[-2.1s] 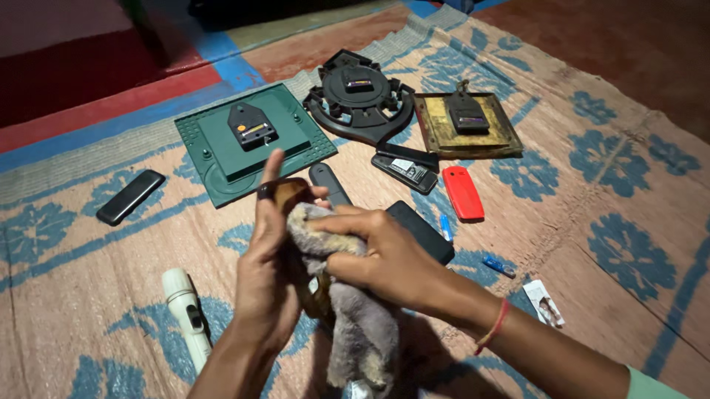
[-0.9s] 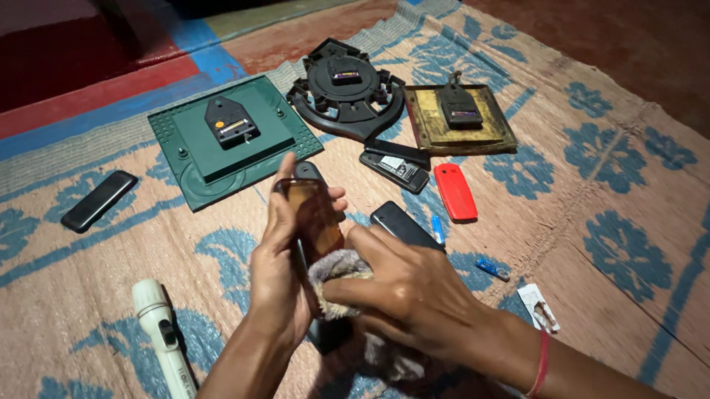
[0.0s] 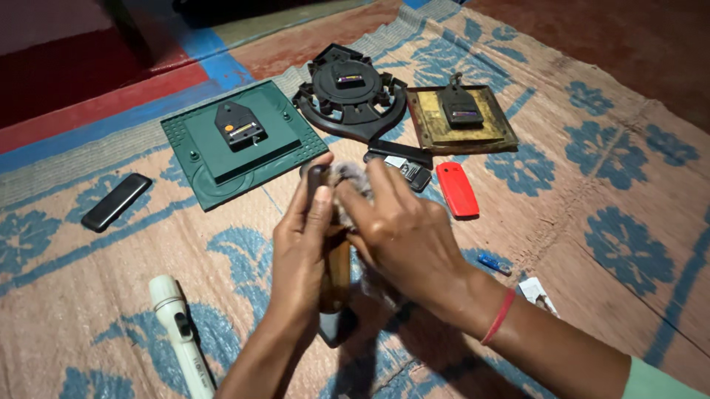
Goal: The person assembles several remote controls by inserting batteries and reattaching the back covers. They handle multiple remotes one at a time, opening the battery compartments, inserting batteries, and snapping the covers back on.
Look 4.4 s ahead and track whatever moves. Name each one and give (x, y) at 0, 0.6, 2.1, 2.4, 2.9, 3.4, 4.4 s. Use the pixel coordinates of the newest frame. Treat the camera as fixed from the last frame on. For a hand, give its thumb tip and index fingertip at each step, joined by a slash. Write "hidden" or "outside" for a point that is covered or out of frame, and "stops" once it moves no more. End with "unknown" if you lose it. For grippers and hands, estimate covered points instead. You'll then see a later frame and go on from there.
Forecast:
grey cleaning cloth: (351, 183) (410, 326) (485, 230) stops
translucent brown phone case: (335, 255) (315, 219) (365, 225) (372, 241) stops
black mobile phone: (337, 325) (337, 325) (337, 325) (314, 293) (301, 283) (299, 297) (301, 299)
left hand: (326, 190)/(328, 161) (267, 173)/(284, 144) (298, 224)/(310, 225) (270, 256)/(267, 247) (287, 271)/(288, 264) (308, 280)/(304, 255) (300, 280)/(298, 261)
right hand: (351, 230)/(346, 186) (384, 283)/(355, 250) (365, 254)/(380, 209) (312, 292)/(330, 253) (304, 287)/(300, 254) (314, 291)/(298, 248) (328, 307)/(305, 274)

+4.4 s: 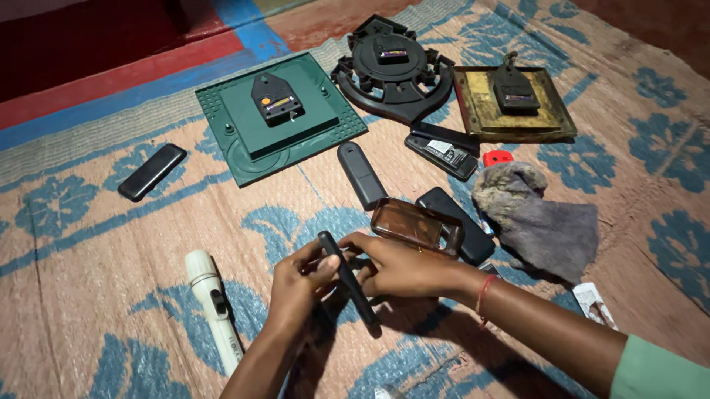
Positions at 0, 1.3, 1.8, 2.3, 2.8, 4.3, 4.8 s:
black mobile phone: (349, 284) (373, 275) (374, 290) (379, 291) (381, 294) (372, 255) (370, 252)
left hand: (335, 261)/(332, 241) (369, 274)/(356, 250) (375, 282)/(363, 269) (376, 273)/(336, 234) (376, 262)/(337, 242) (377, 278)/(353, 234) (386, 289)/(348, 229)
right hand: (365, 291)/(340, 255) (377, 261)/(367, 227) (372, 270)/(363, 240) (364, 253)/(346, 240) (359, 258)/(342, 242) (384, 278)/(357, 236) (377, 271)/(362, 234)

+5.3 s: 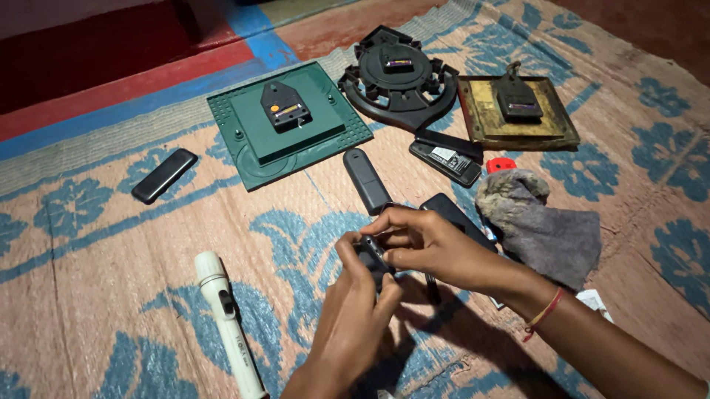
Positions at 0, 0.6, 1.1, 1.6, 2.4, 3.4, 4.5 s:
black mobile phone: (373, 259) (376, 263) (375, 253) (375, 246) (405, 271) (389, 287) (379, 276)
left hand: (390, 277)/(349, 238) (392, 284)/(358, 231) (390, 293)/(360, 245) (402, 280)/(355, 240) (399, 266)/(387, 230) (390, 283)/(400, 268) (386, 289)/(379, 282)
right hand: (385, 260)/(363, 241) (381, 261)/(366, 244) (382, 269)/(371, 239) (378, 268)/(371, 239) (412, 273)/(399, 261) (401, 299)/(380, 256) (386, 263)/(369, 277)

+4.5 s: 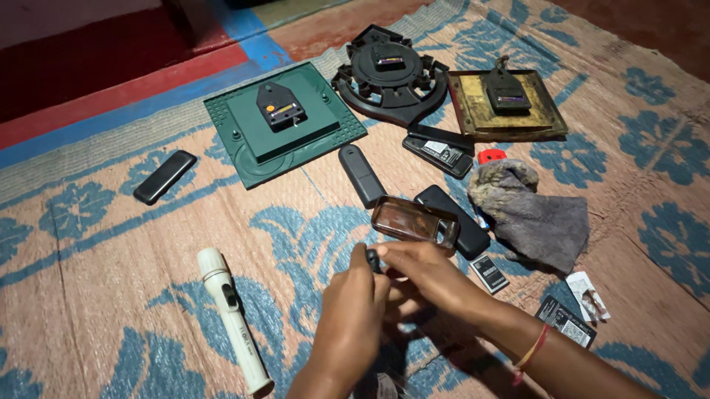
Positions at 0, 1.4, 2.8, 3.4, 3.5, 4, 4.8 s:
black mobile phone: (374, 263) (368, 253) (364, 282) (379, 294) (380, 293) (361, 254) (378, 291)
left hand: (380, 274)/(374, 269) (376, 286)/(363, 249) (359, 269)/(362, 277) (376, 273)/(368, 287) (377, 273)/(363, 278) (378, 269)/(359, 271) (359, 255)/(360, 269)
right hand: (380, 250)/(364, 265) (379, 267)/(365, 259) (371, 279)/(363, 267) (366, 264)/(354, 237) (366, 264)/(352, 239) (358, 270)/(347, 238) (370, 275)/(353, 237)

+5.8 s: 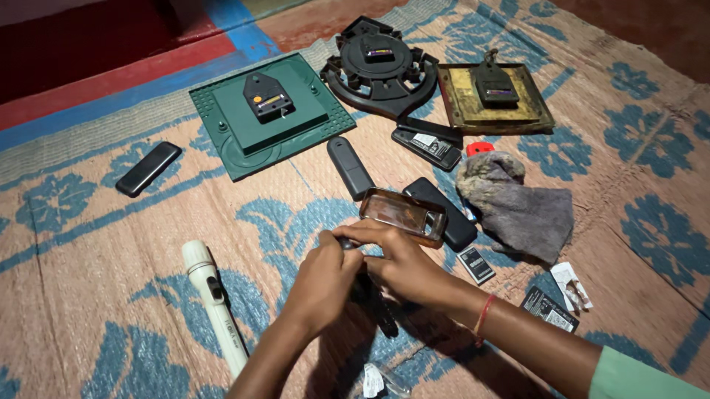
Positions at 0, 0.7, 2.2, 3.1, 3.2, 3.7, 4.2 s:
black mobile phone: (371, 288) (371, 277) (372, 262) (377, 258) (379, 262) stops
black phone back cover: hidden hidden (404, 390) (404, 390) (404, 390) outside (395, 364)
left hand: (354, 249)/(335, 248) (354, 237)/(348, 244) (340, 229)/(341, 221) (358, 251)/(355, 224) (362, 265)/(357, 238) (406, 397)/(368, 268) (364, 308)/(369, 257)
right hand: (354, 265)/(333, 234) (358, 256)/(331, 224) (362, 225)/(359, 203) (369, 268)/(359, 227) (373, 274)/(363, 228) (398, 345)/(377, 263) (402, 344)/(380, 251)

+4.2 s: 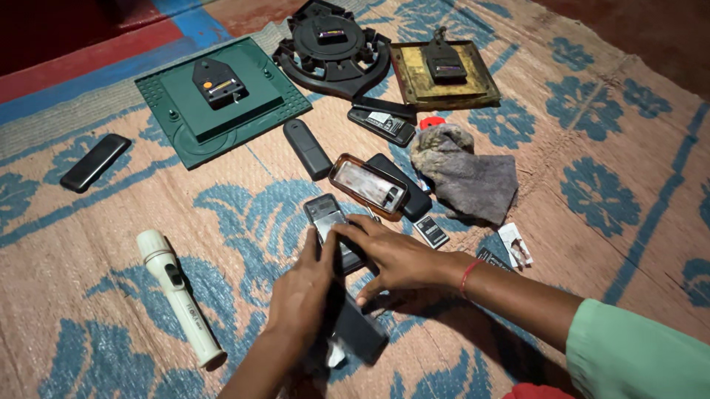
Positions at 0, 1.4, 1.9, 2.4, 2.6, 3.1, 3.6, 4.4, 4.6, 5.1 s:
black phone back cover: (355, 327) (309, 245) (273, 240) (257, 221) stops
left hand: (326, 280)/(327, 230) (302, 265)/(282, 243) (273, 264)/(250, 230) (329, 273)/(298, 203) (335, 291)/(305, 198) (349, 293)/(314, 198) (350, 296)/(315, 198) stops
right hand: (362, 308)/(338, 224) (330, 256)/(329, 253) (339, 265)/(327, 254) (346, 261)/(335, 206) (343, 261)/(334, 209) (342, 263)/(340, 209) (342, 265)/(331, 206) (344, 265)/(340, 211) (344, 259)/(343, 209) (347, 254)/(333, 211)

